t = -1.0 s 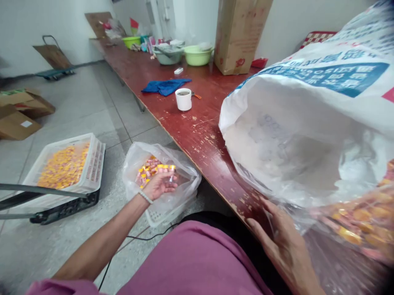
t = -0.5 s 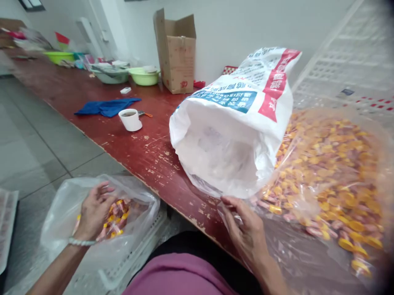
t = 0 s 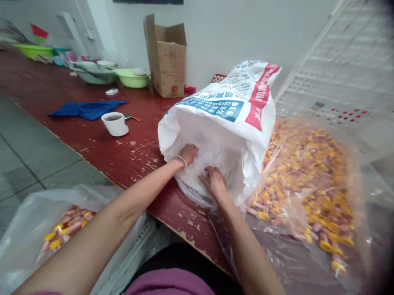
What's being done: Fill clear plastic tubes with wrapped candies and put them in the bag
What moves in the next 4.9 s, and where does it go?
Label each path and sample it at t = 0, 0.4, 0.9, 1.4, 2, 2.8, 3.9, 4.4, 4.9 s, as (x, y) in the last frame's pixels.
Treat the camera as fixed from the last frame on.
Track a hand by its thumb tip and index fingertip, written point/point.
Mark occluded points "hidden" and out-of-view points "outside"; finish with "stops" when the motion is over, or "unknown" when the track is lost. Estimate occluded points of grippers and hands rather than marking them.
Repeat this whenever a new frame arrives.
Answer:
bunch of clear plastic tubes: hidden (191, 151) (182, 164) (177, 168) (177, 168) (177, 172) (208, 207) (257, 266) (250, 241)
left hand: (192, 155)/(199, 154) (191, 154)/(196, 149) (191, 169)/(192, 167) (184, 173)/(187, 167) (187, 171)/(189, 168) (185, 177)/(188, 168) (225, 222)/(219, 199) (258, 281)/(268, 258) unknown
right hand: (203, 176)/(204, 171) (206, 173)/(208, 166) (197, 181)/(196, 171) (205, 163)/(206, 160) (197, 182)/(190, 173) (208, 161)/(209, 156) (278, 242)/(271, 237) (292, 234)/(291, 225) (308, 227)/(309, 212)

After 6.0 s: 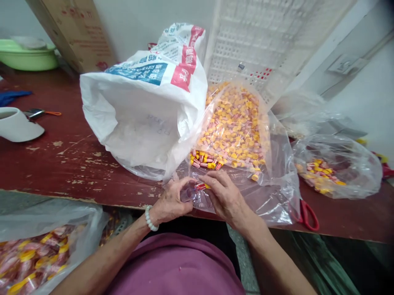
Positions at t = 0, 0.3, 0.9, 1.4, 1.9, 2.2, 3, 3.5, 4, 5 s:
bunch of clear plastic tubes: (189, 193) (190, 193) (187, 188) (192, 191) (192, 192) (184, 187) (190, 191) (188, 192) (187, 190) (181, 190)
left hand: (190, 202)/(200, 186) (189, 206)/(197, 193) (193, 202)/(192, 187) (194, 205)/(199, 190) (192, 206)/(196, 190) (190, 202)/(191, 187) (192, 206)/(196, 192) (192, 209)/(195, 194) (189, 206)/(193, 196) (186, 206)/(187, 186)
right hand: (209, 190)/(197, 177) (214, 198)/(197, 187) (222, 167)/(216, 166) (207, 192)/(194, 181) (213, 193)/(198, 185) (207, 167)/(208, 161) (204, 187)/(190, 172) (196, 206)/(185, 186) (194, 206)/(189, 177) (212, 166)/(214, 161)

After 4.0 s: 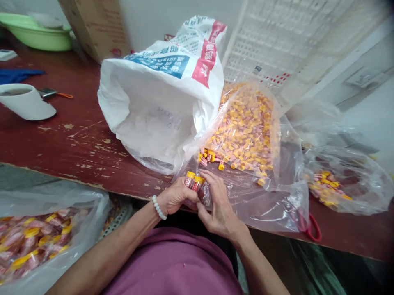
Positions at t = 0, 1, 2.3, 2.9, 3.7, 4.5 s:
bunch of clear plastic tubes: (196, 186) (190, 186) (196, 194) (187, 191) (184, 193) (177, 196)
left hand: (198, 203)/(202, 193) (195, 203)/(196, 183) (202, 217)/(207, 199) (189, 205)/(197, 198) (191, 206)/(196, 193) (182, 210)/(189, 198)
right hand: (202, 204)/(201, 174) (219, 165)/(222, 161) (196, 207)/(195, 187) (188, 209)/(191, 181) (180, 210)/(185, 179) (173, 221)/(176, 182)

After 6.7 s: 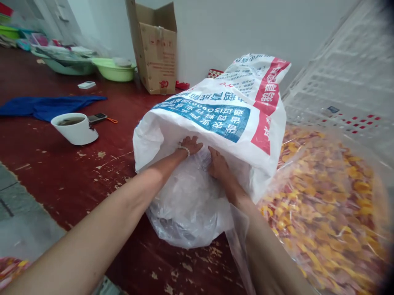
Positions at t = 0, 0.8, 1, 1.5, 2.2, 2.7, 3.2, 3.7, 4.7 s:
bunch of clear plastic tubes: hidden (201, 171) (203, 176) (203, 186) (198, 202) (173, 233) (162, 236) (168, 248) (176, 251)
white printed woven sack: (211, 141) (209, 148) (207, 151) (206, 152) (205, 154) (206, 151) stops
left hand: (202, 145)/(198, 139) (180, 172)/(190, 160) (176, 184)/(181, 177) (161, 218)/(165, 201) (136, 237)/(147, 214) (170, 253)/(176, 211) (172, 236)/(171, 230) (180, 269)/(193, 234) (201, 281)/(193, 234)

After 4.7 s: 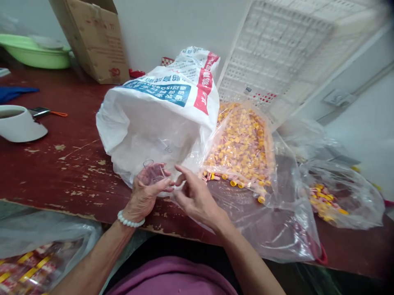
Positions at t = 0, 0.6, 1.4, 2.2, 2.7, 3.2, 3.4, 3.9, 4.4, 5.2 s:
bunch of clear plastic tubes: (154, 174) (175, 192) (194, 204) (194, 200) (196, 204) (201, 207) (202, 210) (194, 202) (205, 212) (207, 222)
left hand: (170, 180)/(164, 167) (190, 204)/(187, 186) (204, 220)/(202, 207) (206, 216)/(199, 201) (204, 218)/(201, 201) (205, 221)/(205, 203) (205, 225)/(206, 209) (204, 216)/(200, 201) (210, 230)/(211, 209) (210, 247)/(214, 230)
right hand: (182, 190)/(179, 168) (214, 178)/(212, 175) (192, 224)/(201, 194) (230, 184)/(234, 180) (231, 194)/(226, 185) (209, 223)/(215, 195) (199, 227)/(204, 201) (223, 197)/(226, 184) (236, 188)/(232, 180) (200, 245)/(207, 201)

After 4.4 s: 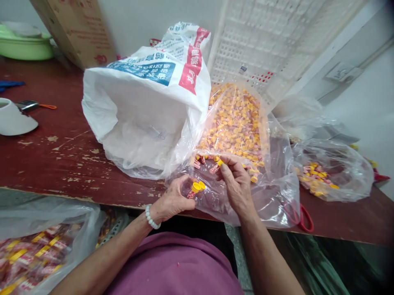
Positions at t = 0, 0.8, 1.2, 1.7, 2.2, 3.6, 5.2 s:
bunch of clear plastic tubes: (193, 189) (194, 197) (196, 197) (189, 190) (188, 188) (183, 201) hidden
left hand: (198, 204)/(200, 186) (196, 217)/(200, 204) (195, 220)/(200, 206) (193, 209)/(196, 194) (191, 205)/(194, 191) (187, 219)/(191, 207) (12, 221)/outside
right hand: (222, 166)/(219, 159) (189, 217)/(195, 179) (190, 215)/(196, 179) (192, 210)/(196, 173) (218, 165)/(217, 166) (181, 227)/(185, 182) unknown

